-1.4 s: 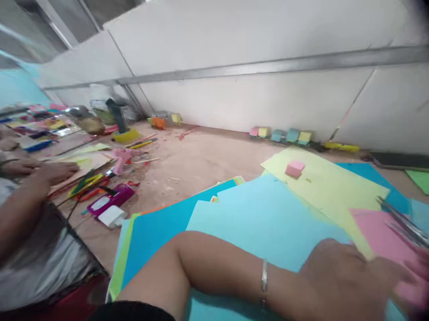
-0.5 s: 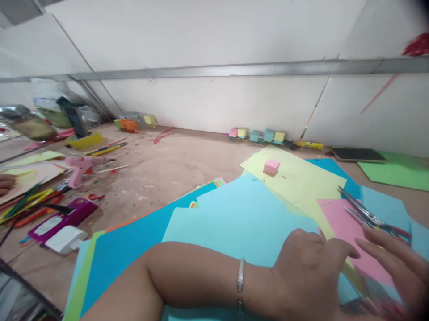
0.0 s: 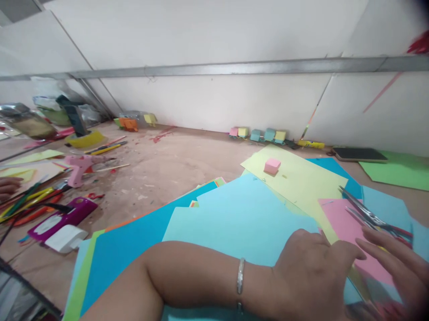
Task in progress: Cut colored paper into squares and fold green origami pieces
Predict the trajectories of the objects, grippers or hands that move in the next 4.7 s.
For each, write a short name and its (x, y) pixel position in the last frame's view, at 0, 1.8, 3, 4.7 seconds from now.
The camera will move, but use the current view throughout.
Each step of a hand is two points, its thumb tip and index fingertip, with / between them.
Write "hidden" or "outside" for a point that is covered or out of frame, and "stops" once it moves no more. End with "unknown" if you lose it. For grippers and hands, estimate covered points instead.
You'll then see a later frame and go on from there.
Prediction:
blue hot glue gun: hidden hidden (406, 250) outside
small blue paper figure body with pink tabs: hidden (299, 227) (299, 224) (293, 212)
left hand: outside/(356, 259) (311, 217)/(311, 216) (314, 216)/(307, 216) (306, 201)/(299, 201)

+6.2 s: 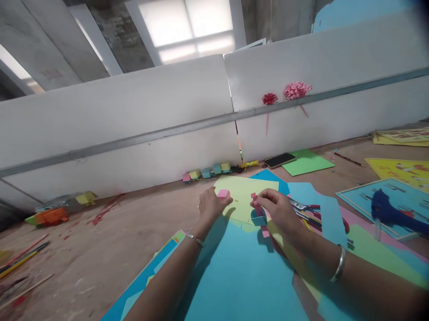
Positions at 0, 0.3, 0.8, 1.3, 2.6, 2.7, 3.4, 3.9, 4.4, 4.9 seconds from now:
pink paper cube: (223, 195) (233, 196) (248, 206) (251, 210) (257, 211) (255, 211) (255, 226) (239, 266) (232, 296) (209, 264)
small blue paper figure body with pink tabs: (259, 218) (262, 208) hidden hidden hidden hidden (272, 249) (258, 304) outside (227, 285)
left hand: (231, 198)/(222, 191) (237, 204)/(233, 190) (250, 215)/(248, 199) (255, 217)/(254, 205) (260, 220)/(256, 205) (259, 220)/(252, 205) (232, 238)/(234, 213) (212, 268)/(215, 252) (226, 305)/(236, 268) (207, 267)/(210, 258)
right hand: (254, 198)/(257, 204) (258, 196)/(260, 204) (258, 201)/(256, 205) (255, 203)/(258, 208) (258, 198)/(253, 195) (256, 199)/(252, 200) (260, 218)/(254, 219) (235, 267)/(214, 257) (223, 298)/(194, 286) (226, 270)/(229, 229)

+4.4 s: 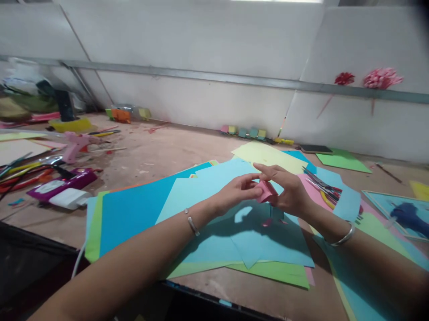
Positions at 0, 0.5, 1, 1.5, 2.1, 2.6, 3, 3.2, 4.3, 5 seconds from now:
pink paper cube: (265, 191) (246, 176) (246, 173) (247, 176) (251, 179) (254, 179) (256, 180) (257, 182) (256, 186) (254, 185)
small blue paper figure body with pink tabs: (276, 212) (257, 191) (262, 181) (263, 179) (264, 180) (265, 180) (265, 184) (263, 188) hidden hidden
left hand: (266, 187)/(271, 181) (248, 174)/(248, 172) (243, 181)/(244, 166) (247, 185)/(246, 169) (252, 183)/(250, 172) (253, 179)/(251, 170) (257, 182)/(257, 169) (255, 186)/(259, 172) (251, 186)/(258, 184) (250, 182)/(258, 181)
right hand: (258, 190)/(252, 166) (258, 183)/(266, 165) (260, 187)/(259, 176) (262, 186)/(266, 179) (262, 184)/(265, 179) (265, 181)/(263, 175) (262, 185)/(265, 181) (262, 188)/(263, 182) (271, 186)/(265, 183) (259, 191)/(254, 180)

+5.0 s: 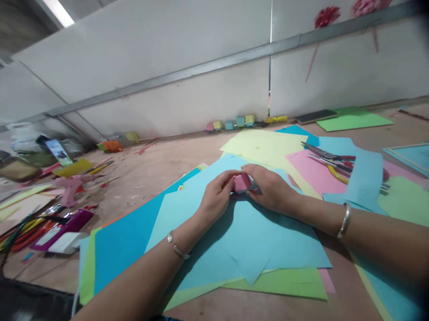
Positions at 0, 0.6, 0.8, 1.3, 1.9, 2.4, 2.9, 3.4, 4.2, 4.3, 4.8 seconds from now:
pink paper cube: (241, 182) (241, 181) (241, 181) (233, 172) (234, 172) stops
left hand: (236, 180)/(244, 176) (237, 178)/(242, 176) (237, 178)/(242, 176) (230, 171)/(235, 170) (226, 168)/(235, 171) (229, 172)/(237, 173) (233, 175)/(236, 175) (232, 175)/(236, 174) stops
right hand: (249, 187)/(238, 177) (247, 183)/(237, 176) (248, 181)/(236, 176) (245, 185)/(242, 163) (248, 183)/(242, 169) (248, 183)/(239, 172) (254, 191)/(236, 169) (256, 189)/(237, 171) (250, 185)/(243, 186) (249, 184)/(242, 184) (249, 181)/(239, 180)

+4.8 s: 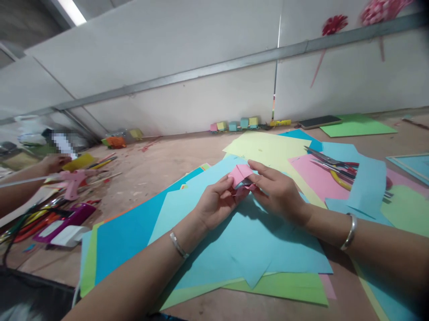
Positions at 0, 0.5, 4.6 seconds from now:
pink paper cube: (241, 174) (242, 175) (209, 129)
left hand: (236, 176)/(239, 173) (244, 180)/(244, 174) (207, 191)/(215, 175)
right hand: (252, 183)/(243, 181) (257, 179)/(256, 175) unknown

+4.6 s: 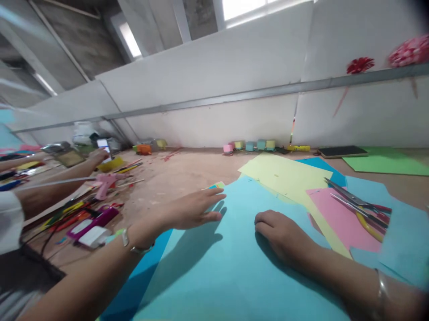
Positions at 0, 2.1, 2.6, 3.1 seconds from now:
left hand: (222, 216)/(230, 199) (231, 211)/(235, 202) (233, 211)/(239, 205) (233, 211)/(238, 205)

